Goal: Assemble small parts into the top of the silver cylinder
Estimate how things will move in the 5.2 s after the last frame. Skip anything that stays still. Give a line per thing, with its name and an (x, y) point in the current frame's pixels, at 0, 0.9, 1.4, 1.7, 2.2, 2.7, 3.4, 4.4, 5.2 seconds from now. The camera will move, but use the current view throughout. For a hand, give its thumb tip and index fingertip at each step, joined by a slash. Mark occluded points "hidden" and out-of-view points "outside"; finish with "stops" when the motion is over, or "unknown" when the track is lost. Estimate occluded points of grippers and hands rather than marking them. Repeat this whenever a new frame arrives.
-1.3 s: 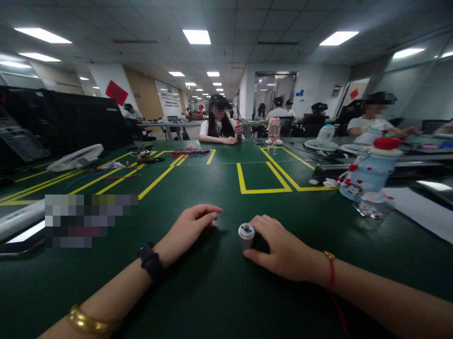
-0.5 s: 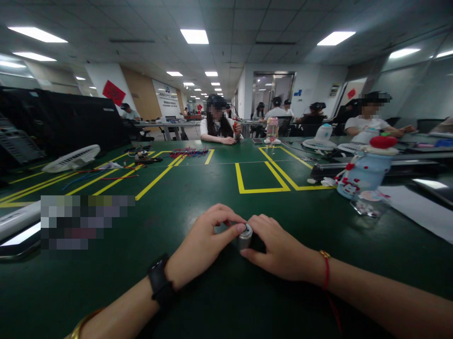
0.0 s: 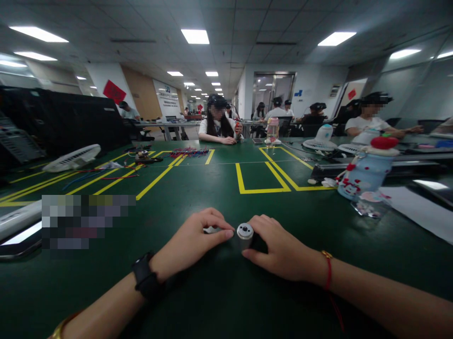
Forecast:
small metal nut: (234, 232) (231, 249) (231, 249) (231, 249) (233, 246) (246, 225) stops
left hand: (233, 232)/(236, 234) (216, 212)/(221, 212) (214, 209)/(218, 211) (216, 218)/(221, 215) (232, 246)/(236, 245) (240, 224)/(250, 219) (225, 214)/(232, 214) (222, 215)/(228, 215) (242, 227)/(249, 222)

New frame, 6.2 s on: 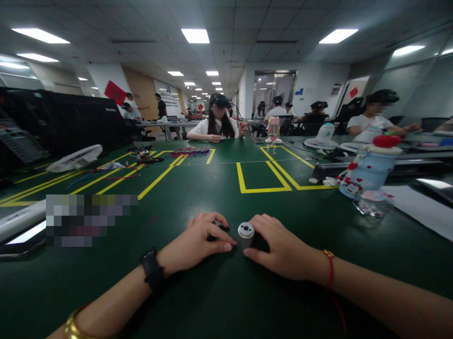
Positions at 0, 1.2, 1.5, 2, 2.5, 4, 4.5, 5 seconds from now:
small metal nut: (234, 247) (231, 246) (231, 246) (237, 221) (246, 226) (245, 229) (245, 229) (241, 222)
left hand: (232, 248)/(237, 246) (221, 227)/(227, 228) (226, 250)/(230, 241) (233, 223)/(240, 221) (241, 225)/(252, 221) (222, 215)/(226, 216) (241, 235)/(246, 224) (238, 222)/(243, 220)

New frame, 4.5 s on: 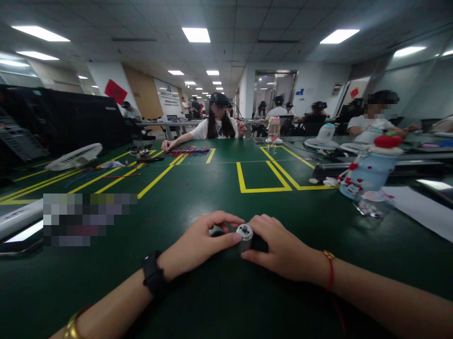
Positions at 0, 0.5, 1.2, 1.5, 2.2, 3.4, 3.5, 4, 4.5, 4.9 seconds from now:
small metal nut: (244, 229) (240, 221) (233, 248) (232, 248) (232, 248) (244, 227) (243, 227) (241, 228) stops
left hand: (241, 235)/(245, 224) (238, 222)/(243, 220) (234, 252)/(238, 249) (223, 225)/(228, 223) (221, 228)/(223, 223) (242, 227)/(249, 227) (240, 227)/(248, 227) (235, 237)/(238, 232) (240, 249)/(240, 234) (241, 250)/(241, 235)
right hand: (245, 257)/(246, 240) (244, 258)/(247, 240) (246, 257)/(248, 240) (247, 257)/(246, 240) (246, 256)/(247, 240) (244, 256)/(246, 239) (245, 256)/(246, 239) (245, 256)/(247, 241) (248, 246)/(242, 231) (243, 229)/(240, 225)

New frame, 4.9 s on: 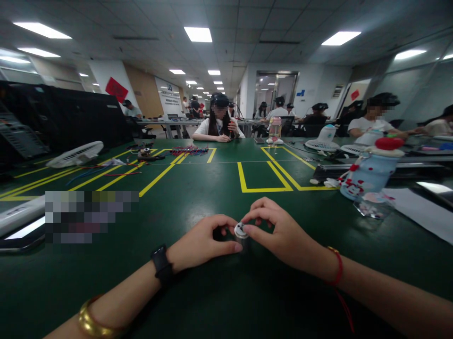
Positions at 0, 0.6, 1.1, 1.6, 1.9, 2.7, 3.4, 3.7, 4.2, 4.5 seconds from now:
small metal nut: (241, 226) (242, 225) (250, 219) (250, 240) (250, 240) (251, 241) (251, 241) (251, 241) (249, 228) (247, 219)
right hand: (245, 228)/(242, 224) (246, 227)/(243, 227) (254, 222)/(250, 221) (253, 243)/(249, 242) (254, 243)/(248, 240) (260, 220)/(269, 234) (268, 225)/(279, 228) (263, 242)/(256, 235) (253, 231)/(250, 228) (253, 222)/(245, 217)

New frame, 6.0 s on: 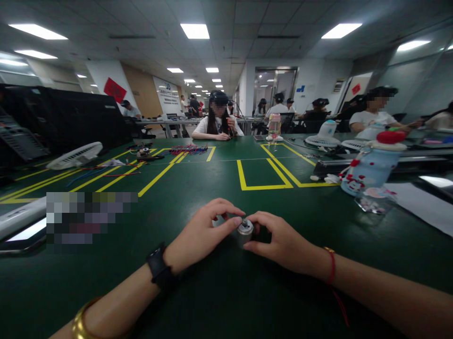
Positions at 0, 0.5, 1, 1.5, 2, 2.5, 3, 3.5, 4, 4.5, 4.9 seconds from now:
small metal nut: (245, 223) (246, 223) (234, 212) (231, 235) (230, 243) (230, 243) (230, 243) (231, 220) (245, 220) stops
left hand: (240, 218)/(245, 216) (245, 223)/(249, 224) (234, 213)/(237, 212) (230, 236)/(235, 236) (226, 235)/(234, 231) (214, 225)/(221, 231) (230, 253)/(233, 240) (231, 223)/(232, 221) (241, 220)/(249, 218) (241, 225)/(249, 225) (242, 233)/(248, 221)

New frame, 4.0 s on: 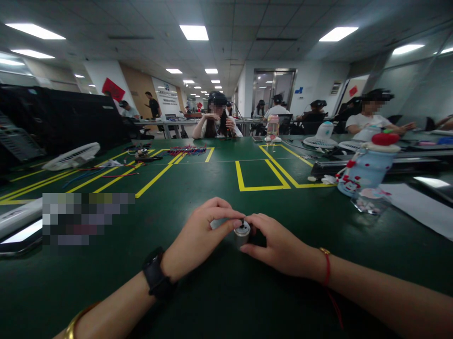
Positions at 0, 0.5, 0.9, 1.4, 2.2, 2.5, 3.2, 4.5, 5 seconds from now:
silver metal cylinder: (241, 234) (241, 236) (241, 234) (241, 234) (242, 236) (240, 235) (228, 232) (227, 235) (228, 237)
small metal nut: (242, 221) (241, 225) (241, 225) (241, 225) (240, 225) (246, 219) (246, 240) stops
left hand: (238, 220)/(246, 219) (237, 226)/(246, 226) (239, 234)/(245, 222) (245, 246)/(243, 229) (246, 247)/(241, 235) (242, 246)/(238, 234) (232, 242)/(229, 230) (232, 250)/(233, 229) (230, 254)/(234, 234)
right hand: (244, 250)/(239, 230) (244, 251)/(239, 229) (244, 251)/(239, 230) (248, 248)/(243, 229) (245, 224)/(243, 226) (250, 220)/(247, 221) (248, 242)/(244, 242) stops

